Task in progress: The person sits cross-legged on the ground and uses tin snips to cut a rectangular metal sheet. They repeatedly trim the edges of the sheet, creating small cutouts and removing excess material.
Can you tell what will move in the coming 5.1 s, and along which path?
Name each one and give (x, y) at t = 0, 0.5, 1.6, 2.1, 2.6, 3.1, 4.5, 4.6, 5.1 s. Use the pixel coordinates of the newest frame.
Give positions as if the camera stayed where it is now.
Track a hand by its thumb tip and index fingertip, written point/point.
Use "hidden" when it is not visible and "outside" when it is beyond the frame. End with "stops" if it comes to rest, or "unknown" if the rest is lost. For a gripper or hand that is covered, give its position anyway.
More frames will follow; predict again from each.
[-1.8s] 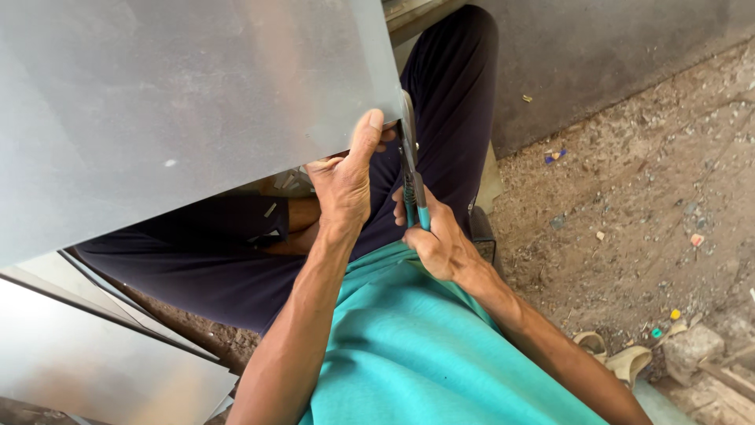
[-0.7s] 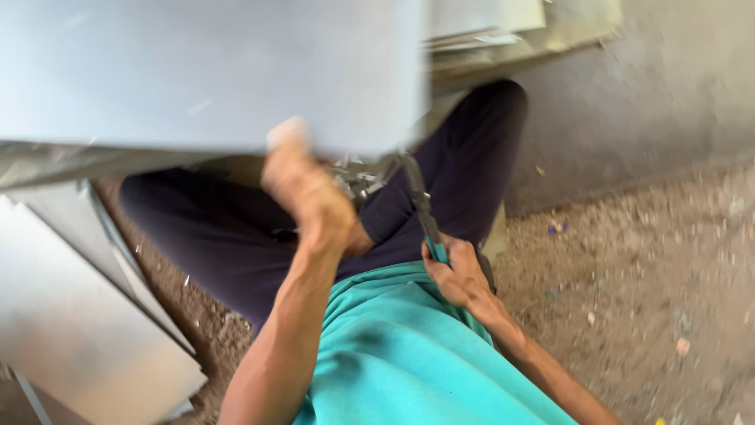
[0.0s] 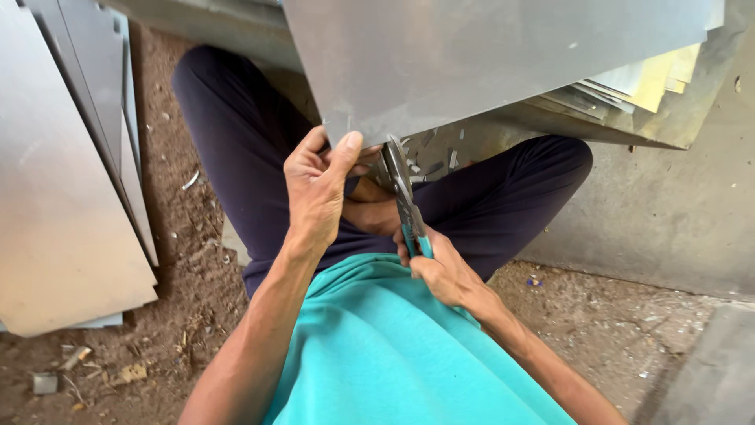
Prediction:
tin snips with teal handles: (406, 205) (413, 205) (463, 204) (463, 200) (469, 192) (452, 213) (437, 195) (438, 196) (440, 202)
rectangular grey metal sheet: (484, 47) (474, 64) (383, 80) (371, 79) (365, 59) (381, 59) (399, 65) stops
left hand: (353, 143)/(358, 138) (351, 126)/(353, 139) (455, 137)/(459, 135) (453, 146)/(451, 145) (429, 140)/(428, 138) (395, 152)/(376, 138) (394, 151)/(375, 115) (395, 149)/(376, 114) (397, 150)/(396, 124)
right hand: (416, 270)/(399, 246) (421, 252)/(415, 248) (446, 255)/(440, 216) (447, 236)/(441, 230) (464, 221)/(464, 224) (461, 256)/(454, 251) (445, 252)/(428, 221) (447, 248)/(430, 222) (455, 257)/(443, 243)

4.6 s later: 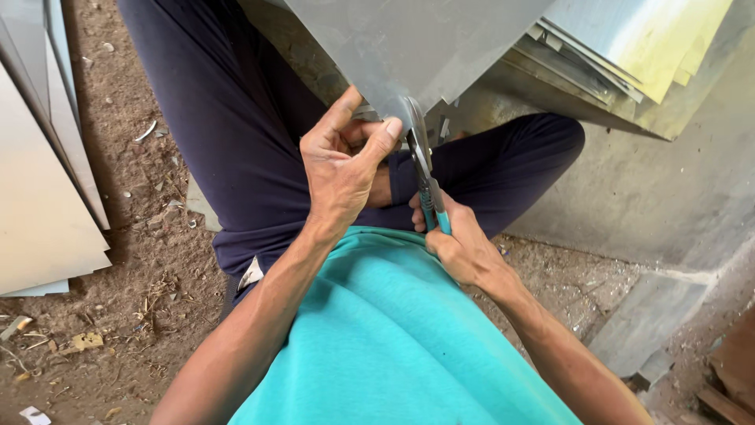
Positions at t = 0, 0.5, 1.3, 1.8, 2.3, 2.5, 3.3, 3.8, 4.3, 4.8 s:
tin snips with teal handles: (427, 181) (425, 187) (468, 209) (480, 211) (476, 209) (470, 214) (444, 224) (398, 198) (420, 194) (363, 165)
rectangular grey metal sheet: (413, 29) (400, 34) (401, 46) (400, 54) (398, 55) (402, 62) (422, 85) (468, 94) outside (223, 15)
left hand: (394, 125)/(374, 82) (392, 126)/(392, 96) (454, 140)/(444, 145) (484, 148)/(486, 158) (491, 144)/(494, 149) (495, 145)/(492, 145) (393, 106)/(387, 96) (377, 132)/(346, 124) (412, 137)/(402, 115) outside
right hand: (432, 237)/(415, 208) (437, 246)/(425, 230) (445, 256)/(441, 225) (462, 250)/(456, 222) (456, 243)/(447, 241) (453, 250)/(448, 231) (437, 269)/(425, 245) (407, 250)/(391, 230) (417, 236)/(412, 232) (371, 222)/(354, 213)

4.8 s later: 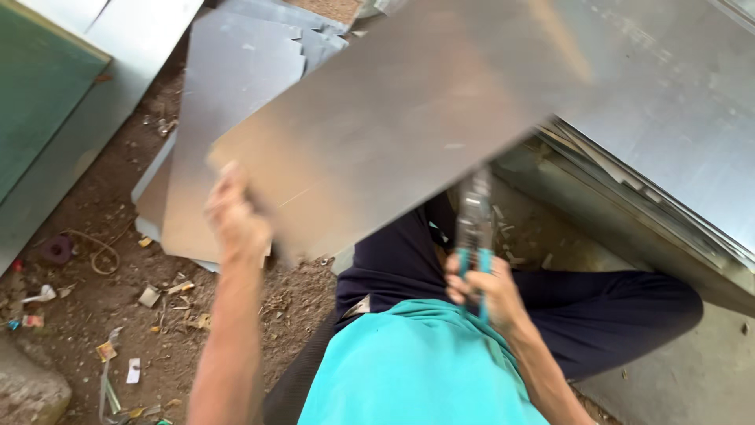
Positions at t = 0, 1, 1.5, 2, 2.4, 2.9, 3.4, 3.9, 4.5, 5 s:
tin snips with teal handles: (474, 236) (494, 265) (507, 254) (510, 238) (525, 256) (517, 317) (505, 250) (514, 253) (553, 304) (564, 288)
rectangular grey metal sheet: (401, 124) (227, 146) stops
rectangular grey metal sheet: (672, 106) (640, 90) (614, 119) (595, 138) (603, 136) (587, 159) (591, 170) (592, 177) (519, 124) (512, 136)
left hand: (234, 174)/(239, 173) (485, 129)/(471, 104) (444, 180)/(450, 166) (437, 193)/(409, 185) (453, 150)/(439, 158) (552, 201)/(551, 228) (498, 167)/(499, 169) (506, 157)/(501, 163) (592, 212)/(585, 220) (596, 222)/(594, 223)
right hand: (466, 283)/(454, 271) (485, 310)/(478, 305) (523, 308)/(508, 284) (543, 277)/(524, 265) (565, 288)/(557, 289) (512, 353)/(508, 350) (500, 297)/(489, 279) (510, 294)/(504, 290) (523, 331)/(521, 307) (545, 318)/(535, 312)

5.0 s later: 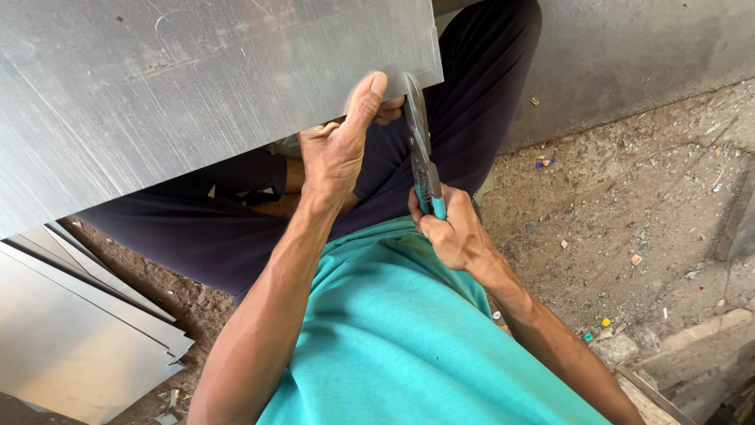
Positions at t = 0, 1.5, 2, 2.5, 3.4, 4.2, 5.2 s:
tin snips with teal handles: (425, 168) (334, 210) (405, 186) (421, 173) (429, 171) (430, 178) (336, 219)
rectangular grey metal sheet: (201, 83) (191, 131) (165, 108) (175, 21) (144, 18) (104, 35) (272, 58)
left hand: (379, 90)/(385, 80) (227, 231)/(221, 195) (221, 206)/(205, 190) (405, 96)/(408, 94) (392, 160)/(377, 134) (364, 165)/(340, 127) (220, 207)/(221, 190)
right hand: (430, 221)/(421, 217) (373, 248)/(367, 241) (417, 232)/(409, 231) (414, 232)/(398, 198) (447, 215)/(443, 209) (430, 225)/(424, 222) (368, 272)/(348, 252)

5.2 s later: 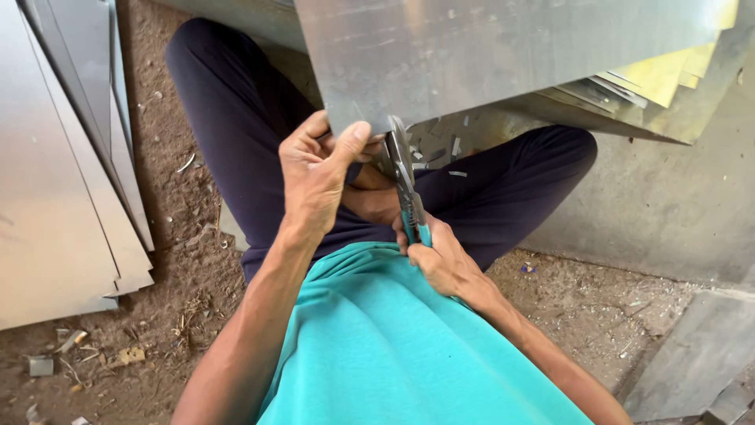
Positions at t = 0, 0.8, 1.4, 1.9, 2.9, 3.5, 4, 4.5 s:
tin snips with teal handles: (408, 198) (458, 200) (468, 194) (466, 189) (453, 203) (434, 177) (446, 171) (438, 180)
rectangular grey metal sheet: (490, 45) (390, 44) (387, 68) (384, 62) (360, 43) (404, 43) (415, 42) (409, 40)
left hand: (362, 127)/(364, 117) (392, 107)/(383, 150) (464, 131)/(464, 126) (464, 130)/(461, 130) (391, 135)/(379, 117) (358, 153)/(317, 103) (369, 149)/(338, 97) (394, 130)/(368, 83)
right hand: (415, 253)/(399, 232) (459, 252)/(446, 226) (448, 246)/(443, 206) (445, 228)/(439, 219) (463, 250)/(449, 234) (454, 229)/(434, 205) (471, 224)/(456, 207) (445, 236)/(429, 208)

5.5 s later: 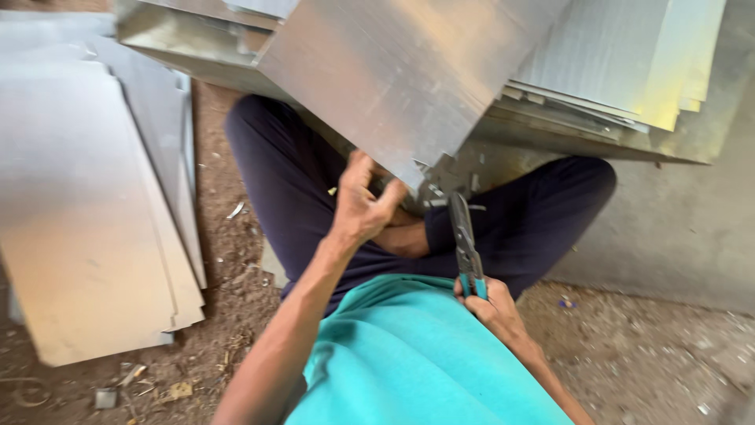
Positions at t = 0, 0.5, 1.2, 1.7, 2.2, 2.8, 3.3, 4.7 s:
tin snips with teal handles: (467, 251) (478, 247) (505, 240) (507, 249) (502, 245) (427, 245) (428, 235) (388, 242)
rectangular grey metal sheet: (407, 59) (402, 51) (464, 98) (463, 108) (462, 116) (494, 133) (490, 97) (490, 97)
left hand: (400, 183)/(395, 160) (385, 167)/(390, 149) (505, 174)/(513, 181) (511, 175)/(511, 173) (504, 172)/(504, 170) (398, 189)/(386, 180) (406, 205)/(387, 190) (273, 15)/outside
right hand: (470, 300)/(459, 296) (471, 292)/(460, 285) (488, 283)/(480, 257) (489, 282)/(482, 267) (486, 282)/(480, 281) (440, 296)/(422, 273) (456, 280)/(450, 276) (405, 289)/(401, 286)

